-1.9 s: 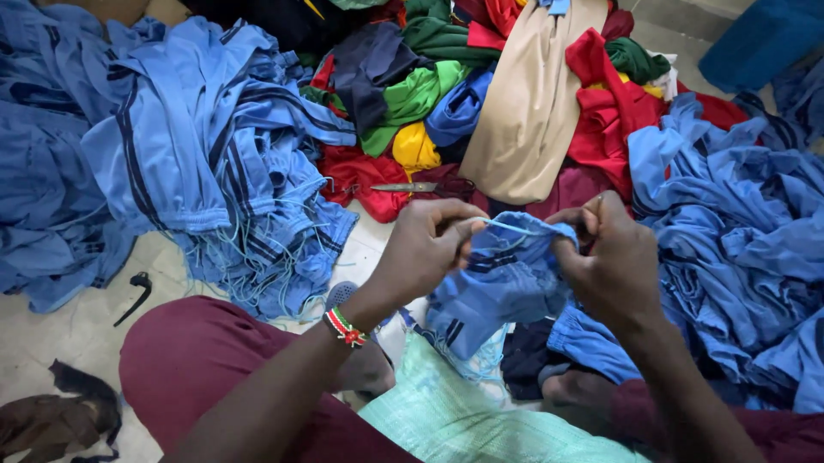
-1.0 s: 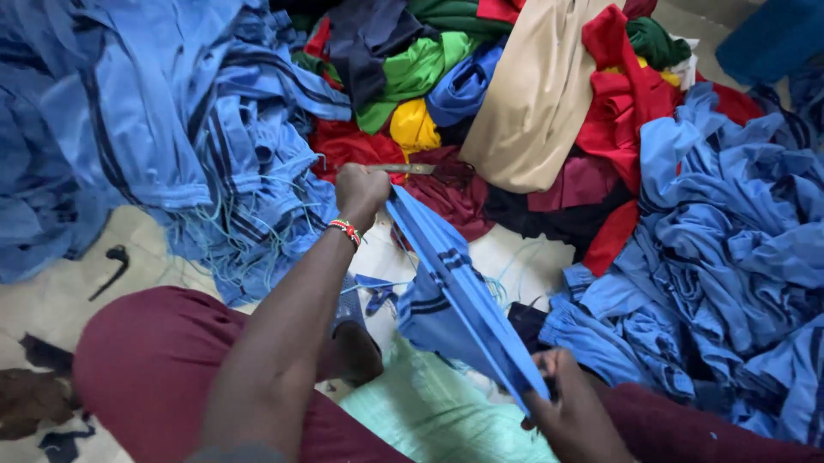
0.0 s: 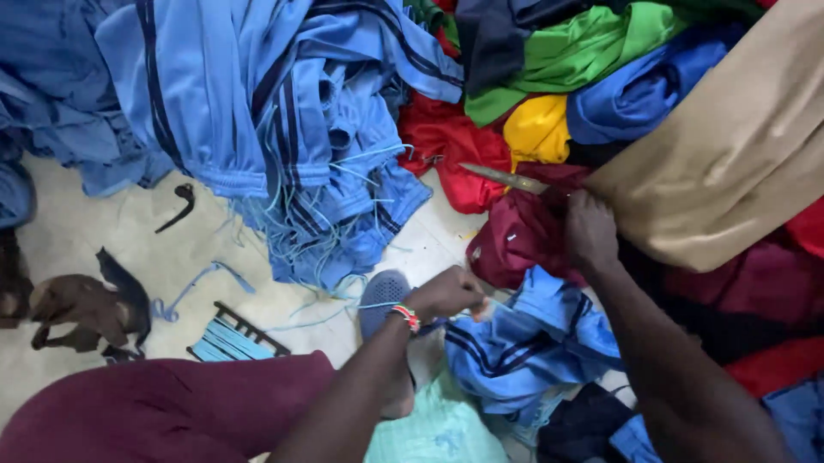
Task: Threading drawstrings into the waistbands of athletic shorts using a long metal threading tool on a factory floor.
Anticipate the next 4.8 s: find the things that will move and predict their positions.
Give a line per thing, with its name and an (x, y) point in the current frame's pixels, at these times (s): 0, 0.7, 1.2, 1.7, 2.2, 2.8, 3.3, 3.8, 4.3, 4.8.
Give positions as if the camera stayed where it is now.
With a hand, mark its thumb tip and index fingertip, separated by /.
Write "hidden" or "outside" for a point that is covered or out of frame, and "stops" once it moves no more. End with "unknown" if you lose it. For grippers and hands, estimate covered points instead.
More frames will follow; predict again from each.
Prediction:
light blue shorts with navy stripes: (528, 341) (528, 341) (528, 341) (528, 341) (528, 341) (528, 341) (506, 370) (718, 103) (95, 83) (95, 83)
metal scissors: (528, 185) (571, 191) (610, 442) outside (465, 332) (550, 187) stops
light blue drawstring: (489, 302) (446, 303) (475, 284) (451, 305) (467, 301) (518, 261) hidden hidden hidden hidden
left hand: (488, 302)/(487, 312) (442, 321)/(437, 342) (445, 345)/(450, 359) (388, 365)/(385, 395) (410, 354)/(419, 380) (507, 388)/(518, 389) (539, 292)/(536, 283) (378, 86)/(383, 110) (400, 267)/(409, 265) outside
right hand: (579, 211)/(579, 208) (585, 229)/(615, 206) outside outside (475, 371)/(500, 352) (546, 315)/(542, 292) outside outside outside outside

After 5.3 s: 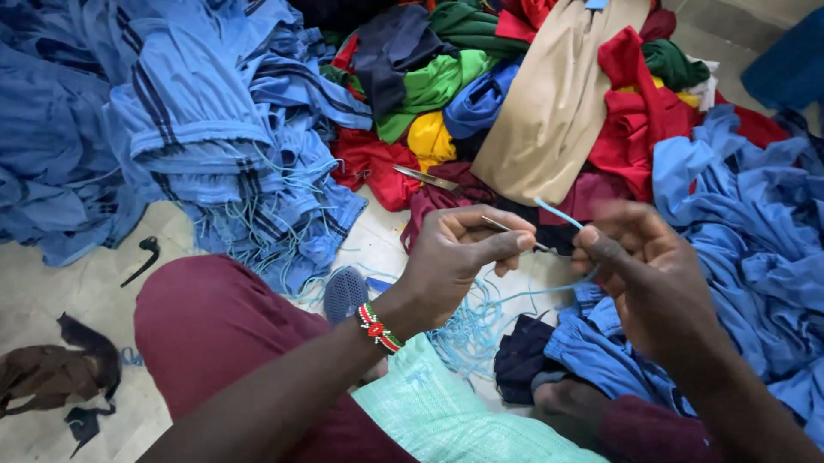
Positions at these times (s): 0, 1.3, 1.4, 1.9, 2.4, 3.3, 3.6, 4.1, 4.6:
long metal threading tool: (512, 234) (530, 294) (530, 294) (523, 296) (513, 292) (510, 295) (507, 275) (525, 272) (565, 271)
light blue drawstring: (573, 224) (572, 255) (568, 257) (542, 254) (544, 254) (540, 256) (525, 267) (612, 264) (656, 280)
left hand: (523, 242)/(531, 233) (545, 275)/(559, 275) (545, 277)/(557, 277) (543, 279)/(552, 284) (538, 284)/(553, 280) (537, 282)/(543, 288) (535, 289)/(535, 287) (549, 284)/(562, 277) (581, 284)/(590, 284)
right hand: (594, 240)/(594, 214) (555, 261)/(551, 245) (554, 264)/(550, 249) (551, 266)/(535, 252) (549, 272)/(550, 267) (548, 273)/(544, 268) (540, 277)/(536, 258) (690, 248)/(668, 243) (703, 268)/(714, 235)

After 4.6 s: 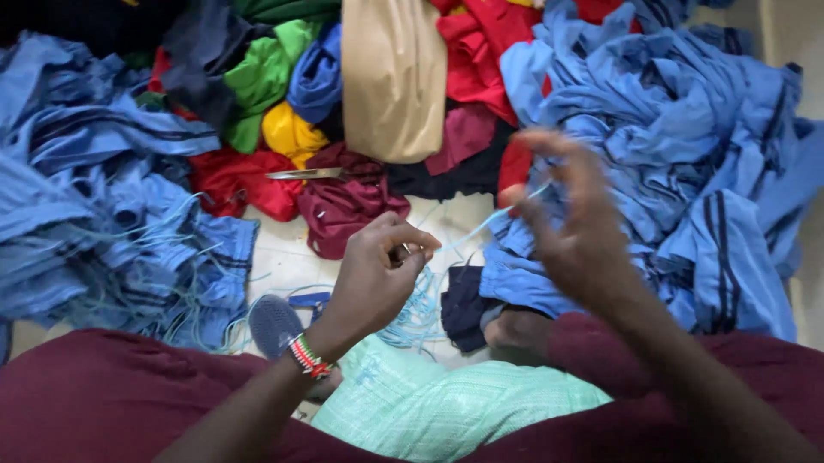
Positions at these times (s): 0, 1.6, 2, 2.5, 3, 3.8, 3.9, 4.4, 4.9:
long metal threading tool: (409, 250) hidden hidden hidden (389, 142) (469, 80) (510, 72) (381, 181) (357, 276)
light blue shorts with navy stripes: (541, 80) (549, 106) (526, 51) (346, 136) (315, 236) (370, 250) (376, 243) (301, 312) (306, 337)
light blue drawstring: (489, 224) hidden (431, 294) (383, 337) (352, 347) (394, 337) (397, 329) hidden hidden
left hand: (427, 256)/(437, 251) (531, 148)/(543, 120) (476, 5)/(476, 31) outside (272, 225)/(275, 181) (263, 255)/(273, 221) (248, 256)/(245, 216) (296, 299)/(315, 270) (308, 319)/(334, 287)

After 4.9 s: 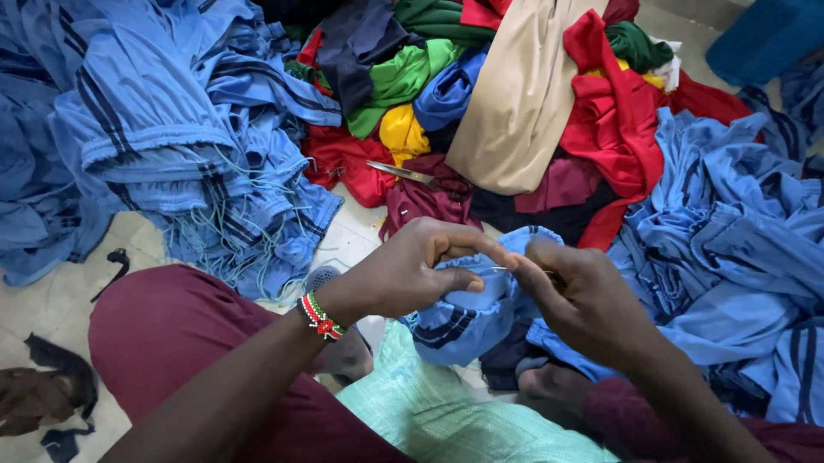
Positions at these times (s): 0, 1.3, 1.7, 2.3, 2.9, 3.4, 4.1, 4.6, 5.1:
light blue shorts with navy stripes: (479, 302) (508, 268) (493, 295) (499, 305) (493, 299) (506, 295) (498, 285) (503, 292) (503, 255)
light blue drawstring: hidden (535, 303) (518, 344) (512, 325) (514, 341) (523, 316) hidden hidden (574, 286)
left hand: (471, 290)/(508, 271) (442, 235)/(474, 212) (490, 252)/(493, 236) (514, 266)/(490, 279) (482, 243)/(489, 235) (461, 260)/(496, 224) (488, 245)/(498, 231) (511, 260)/(510, 271) (446, 201)/(448, 231)
right hand: (516, 269)/(542, 293) (575, 226)/(568, 217) (498, 255)/(498, 229) (569, 217)/(510, 239) (519, 257)/(528, 248) (525, 253)/(532, 238) (523, 239)/(528, 229) (537, 221)/(526, 262) (636, 216)/(623, 221)

